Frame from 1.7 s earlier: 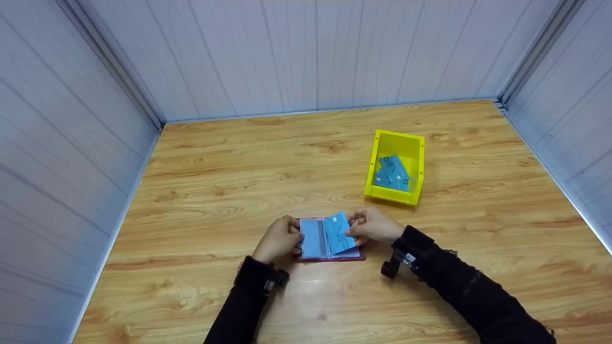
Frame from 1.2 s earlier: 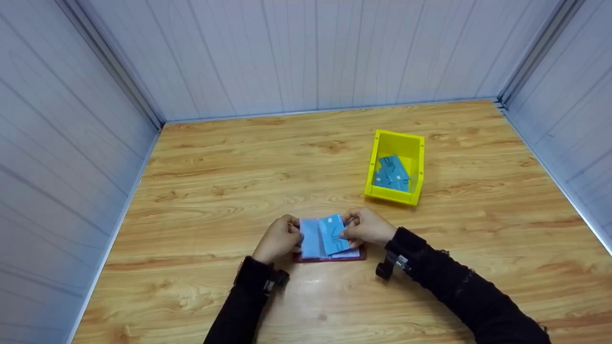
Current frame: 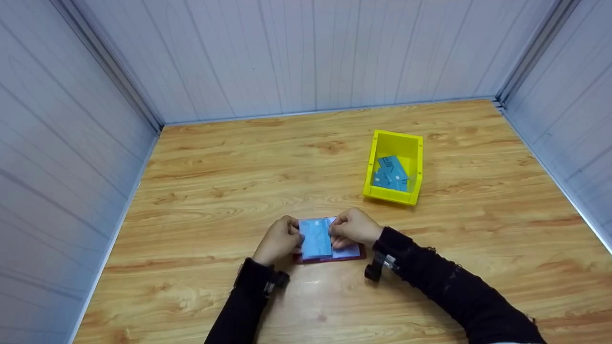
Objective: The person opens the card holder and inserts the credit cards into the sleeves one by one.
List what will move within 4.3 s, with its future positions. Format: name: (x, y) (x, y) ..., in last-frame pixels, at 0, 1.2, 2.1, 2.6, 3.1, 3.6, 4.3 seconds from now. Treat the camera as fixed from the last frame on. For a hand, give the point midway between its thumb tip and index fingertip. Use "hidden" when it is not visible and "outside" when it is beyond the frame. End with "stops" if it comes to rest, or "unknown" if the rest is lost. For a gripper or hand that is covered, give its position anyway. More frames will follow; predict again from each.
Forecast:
left hand: (298, 230) (297, 230) (318, 240) stops
right hand: (326, 232) (325, 233) (344, 208) (378, 160) (382, 169) (387, 173) (383, 167)

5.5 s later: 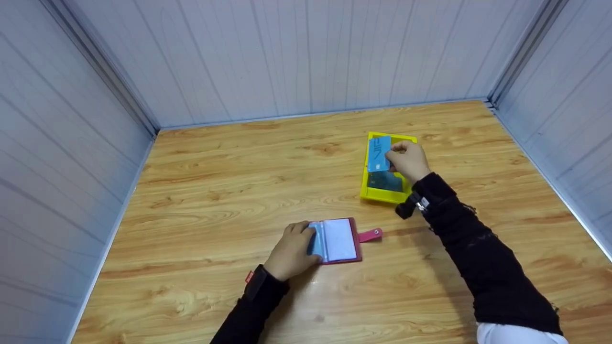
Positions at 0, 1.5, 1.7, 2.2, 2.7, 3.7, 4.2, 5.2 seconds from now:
blue VIP card: (380, 154) (336, 227) (335, 228) (334, 228) (328, 226) (316, 233) stops
left hand: (316, 242) (316, 241) (315, 235) (322, 221) (315, 216) (304, 223) stops
right hand: (384, 150) (341, 225) (341, 226) (340, 226) (340, 226) (352, 240) stops

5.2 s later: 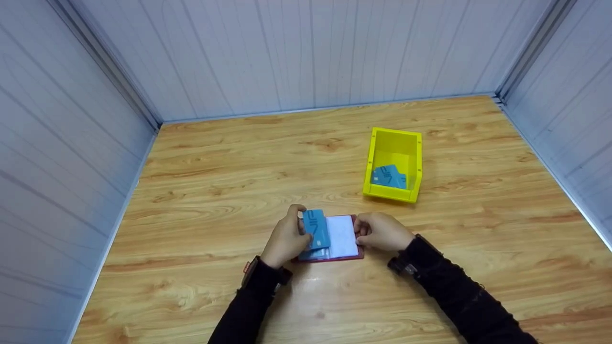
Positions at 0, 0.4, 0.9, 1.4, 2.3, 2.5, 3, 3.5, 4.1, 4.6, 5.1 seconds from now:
blue VIP card: (317, 229) (316, 227) (316, 229) (318, 233) (319, 236) (321, 236) (327, 237) (334, 236) (340, 236) stops
left hand: (304, 220) (304, 219) (304, 221) (307, 225) (308, 230) (311, 230) (314, 228) (319, 229) (325, 234) (327, 227) (315, 239)

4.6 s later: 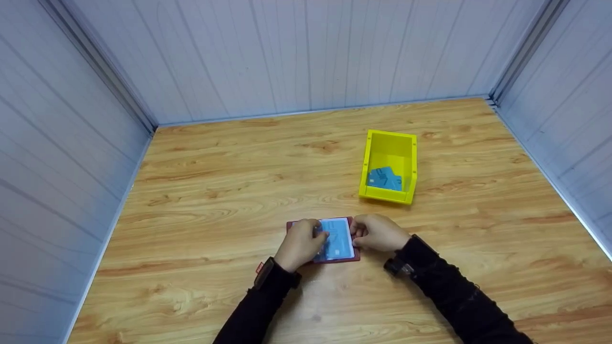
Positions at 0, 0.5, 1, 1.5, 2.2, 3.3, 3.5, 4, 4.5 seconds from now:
blue VIP card: (383, 178) (383, 178) hidden hidden (377, 175) (377, 173) (378, 172) (380, 172) (372, 170)
left hand: (323, 229) (311, 241) stops
right hand: (351, 239) (348, 233) (365, 183) (376, 167) (381, 180) (382, 168) (384, 169) (385, 168) (376, 161)

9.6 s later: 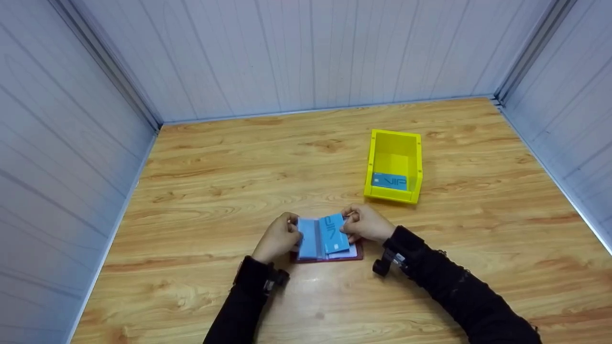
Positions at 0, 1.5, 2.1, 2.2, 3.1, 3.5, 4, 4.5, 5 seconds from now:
blue VIP card: (334, 233) (319, 236) stops
left hand: (297, 225) (299, 227) (299, 226) (299, 226) (300, 226) (299, 227) (302, 229) (316, 237) (317, 239)
right hand: (338, 222) (324, 226) (323, 230) (323, 230) (322, 232) (322, 230) (327, 229) (348, 199) (381, 165)

